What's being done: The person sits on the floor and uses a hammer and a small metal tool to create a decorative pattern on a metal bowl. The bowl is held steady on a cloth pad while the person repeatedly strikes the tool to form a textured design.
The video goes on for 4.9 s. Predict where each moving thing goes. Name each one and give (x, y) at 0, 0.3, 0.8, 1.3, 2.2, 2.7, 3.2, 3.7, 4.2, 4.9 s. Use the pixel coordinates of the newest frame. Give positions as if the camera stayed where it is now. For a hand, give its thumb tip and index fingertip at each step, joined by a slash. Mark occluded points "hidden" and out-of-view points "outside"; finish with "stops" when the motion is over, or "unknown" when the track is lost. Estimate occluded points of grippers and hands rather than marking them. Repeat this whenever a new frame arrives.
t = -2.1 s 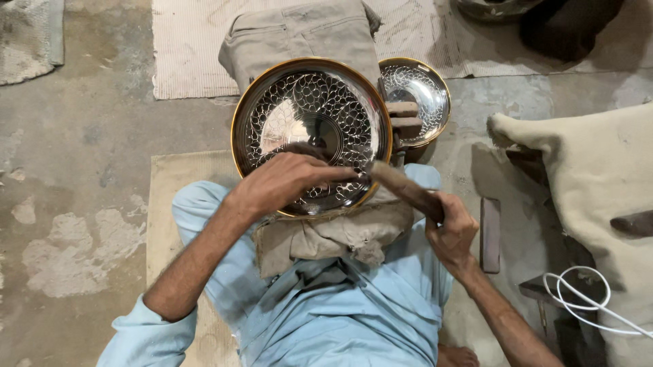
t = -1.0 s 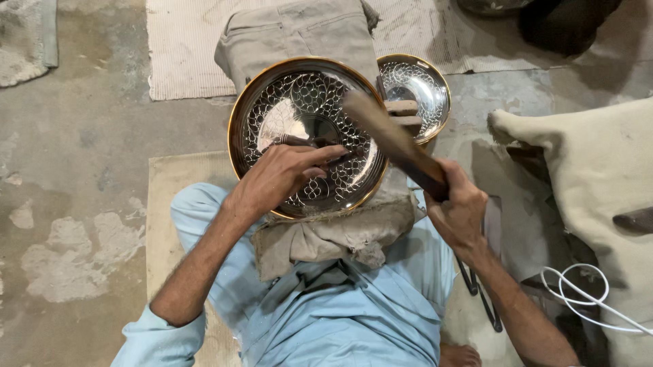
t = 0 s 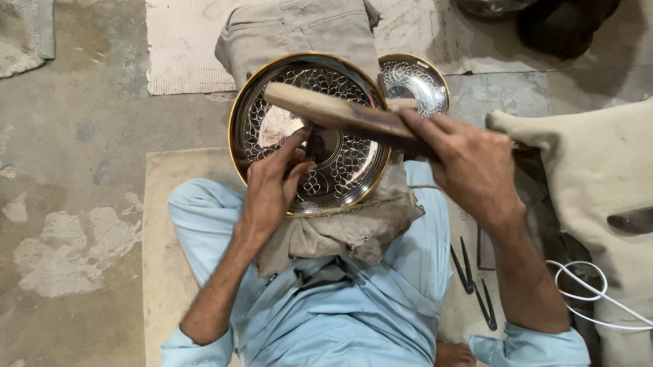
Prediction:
wooden mallet stick: (375, 124) (358, 116) (342, 119) (340, 114) (420, 126) (432, 145) (441, 184) (435, 165) (460, 148) (431, 150)
small dark metal punch: (305, 144) (301, 146) (289, 153) (306, 148) (326, 155) (331, 156) (345, 172) (325, 149) (333, 159) (330, 161)
left hand: (309, 165)/(307, 130) (308, 166)/(297, 136) (306, 166)/(275, 137) (314, 167)/(299, 136) (315, 173)/(323, 140) (318, 174)/(327, 140) (317, 187)/(349, 161) (315, 171)/(324, 135) (321, 174)/(339, 141) (317, 175)/(335, 141)
right hand: (423, 145)/(411, 115) (405, 131)/(388, 96) (383, 129)/(359, 105) (391, 126)/(378, 108) (421, 181)/(439, 144) (429, 185)/(437, 156) (422, 201)/(434, 185) (435, 198)/(452, 176) (442, 184)/(458, 161) (434, 171)/(450, 137)

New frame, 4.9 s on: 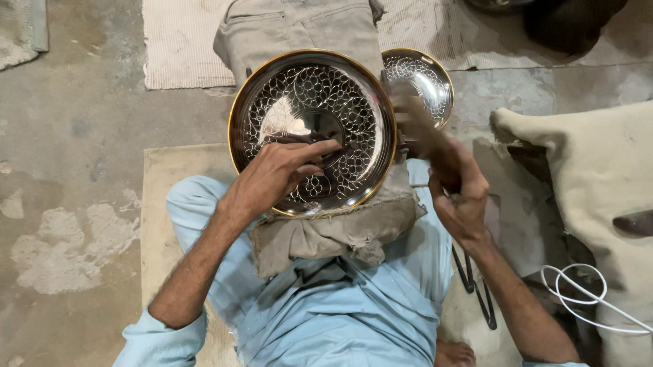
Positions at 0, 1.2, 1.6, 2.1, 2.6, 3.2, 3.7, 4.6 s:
wooden mallet stick: (435, 149) (393, 117) (378, 106) (368, 110) (383, 122) (443, 124) (462, 199) (412, 143)
small dark metal punch: (333, 158) (307, 146) (290, 151) (284, 157) (302, 154) (324, 161) (346, 177) (325, 151)
left hand: (319, 172)/(338, 138) (310, 166)/(303, 133) (303, 169)/(288, 141) (303, 169)/(276, 143) (309, 172)/(295, 140) (319, 178)/(329, 144) (323, 185)/(354, 164) (315, 171)/(322, 136)
right hand: (437, 170)/(455, 136) (426, 143)/(409, 104) (401, 120)/(383, 83) (382, 113)/(349, 83) (416, 127)/(380, 97) (430, 166)/(444, 130) (435, 199)/(439, 189) (449, 166)/(447, 131)

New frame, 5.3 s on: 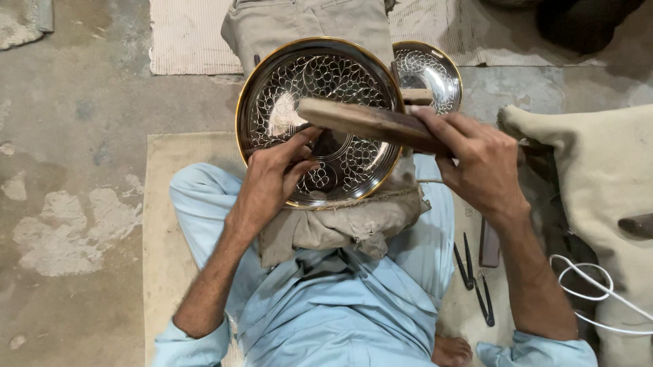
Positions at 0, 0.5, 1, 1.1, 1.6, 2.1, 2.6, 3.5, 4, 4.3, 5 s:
wooden mallet stick: (403, 131) (369, 99) (329, 78) (366, 110) (365, 115) (358, 122) (357, 127) (390, 131) (415, 155) (447, 193) (423, 153)
small dark metal punch: (317, 142) (302, 142) (281, 152) (281, 156) (278, 166) (277, 169) (281, 164) (315, 155) (333, 162) (350, 176) (306, 154)
left hand: (315, 166)/(315, 128) (306, 165)/(295, 132) (296, 166)/(271, 134) (299, 167)/(270, 141) (298, 169)/(269, 151) (300, 170)/(271, 159) (302, 171)/(276, 155) (319, 177)/(309, 143) (322, 182)/(334, 149) (314, 193)/(353, 162) (310, 177)/(300, 140)
right hand: (436, 146)/(419, 112) (411, 127)/(384, 81) (385, 105)/(352, 52) (370, 104)/(326, 83) (348, 124)/(314, 95) (347, 129)/(310, 94) (364, 128)/(327, 90) (434, 141)/(416, 107) (445, 183)/(443, 147) (439, 200)/(451, 184) (437, 192)/(447, 152)

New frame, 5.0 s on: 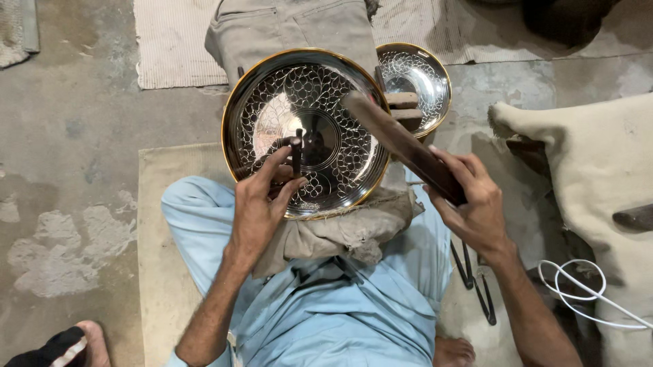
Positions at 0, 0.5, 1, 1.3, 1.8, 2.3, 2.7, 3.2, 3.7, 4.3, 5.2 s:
wooden mallet stick: (413, 153) (389, 134) (385, 130) (381, 124) (395, 142) (413, 201) (458, 202) (395, 135) (341, 111) (386, 139) (410, 164)
small dark metal punch: (297, 159) (295, 162) (286, 163) (282, 165) (327, 164) (345, 184) (345, 185) (287, 166) (290, 169) (308, 164) (323, 168)
left hand: (302, 182)/(290, 145) (296, 182)/(289, 148) (293, 183)/(281, 151) (299, 183)/(276, 154) (320, 187)/(330, 150) (322, 197)/(351, 173) (310, 200)/(349, 173) (302, 182)/(282, 150) (304, 187)/(281, 155) (311, 184)/(304, 149) (316, 191)/(323, 153)
right hand: (430, 190)/(437, 151) (413, 139)/(384, 114) (406, 132)/(362, 108) (402, 122)/(356, 100) (423, 178)/(427, 138) (424, 224)/(430, 202) (426, 212)/(442, 201) (424, 167)/(425, 128) (394, 129)/(368, 83) (422, 155)/(399, 123) (445, 189)/(426, 148)

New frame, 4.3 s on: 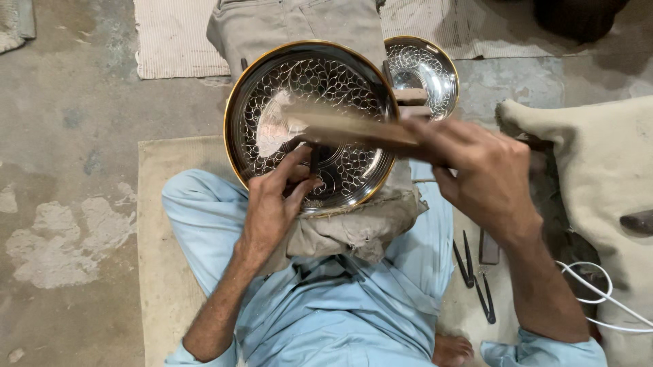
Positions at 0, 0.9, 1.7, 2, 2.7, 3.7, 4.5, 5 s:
wooden mallet stick: (393, 138) (416, 163) (429, 202) (424, 188) (390, 122) (400, 123) (462, 185) (474, 176)
small dark metal punch: (313, 161) (328, 166) (346, 190) (311, 158) (285, 170) (282, 164) (349, 182) (346, 177)
left hand: (316, 182)/(309, 147) (320, 188)/(329, 151) (319, 202)/(351, 179) (307, 182)/(309, 142) (298, 186)/(278, 156) (301, 185)/(277, 156) (325, 198)/(360, 173) (323, 196)/(349, 163)
right hand: (428, 154)/(407, 122) (450, 188)/(433, 147) (437, 219)/(452, 193) (443, 216)/(445, 178) (406, 136)/(383, 109) (403, 132)/(382, 104) (441, 208)/(456, 181) (434, 201)/(441, 191)

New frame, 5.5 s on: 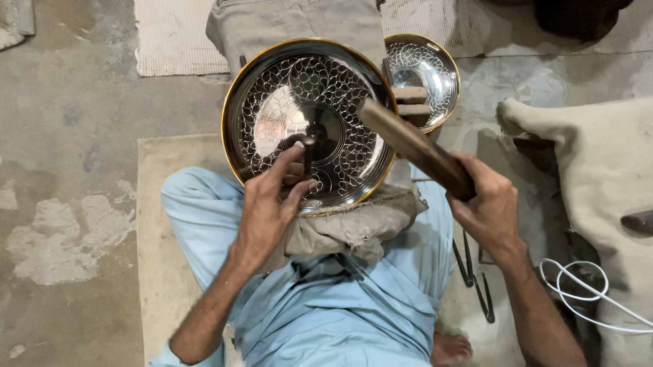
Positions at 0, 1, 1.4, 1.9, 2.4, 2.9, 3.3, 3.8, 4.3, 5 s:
wooden mallet stick: (423, 153) (387, 107) (394, 96) (410, 114) (444, 134) (461, 203) (467, 255) (459, 199) (435, 192) (403, 159)
small dark metal punch: (308, 160) (296, 164) (300, 166) (322, 160) (333, 167) (349, 183) (357, 211) (352, 174) (351, 184) (331, 163)
left hand: (311, 179)/(306, 144) (314, 185)/(289, 153) (313, 188)/(294, 151) (316, 186)/(314, 150) (323, 192)/(330, 154) (324, 204)/(353, 172) (329, 205)/(365, 195) (330, 194)/(353, 160) (325, 201)/(359, 171) (320, 186)/(332, 151)
right hand: (448, 181)/(448, 153) (410, 104)/(381, 78) (435, 133)/(416, 73) (437, 162)/(439, 119) (442, 182)/(458, 131) (437, 220)/(454, 194) (436, 237)/(446, 231) (444, 225)/(476, 200) (439, 216)/(454, 196) (436, 198)/(435, 168)

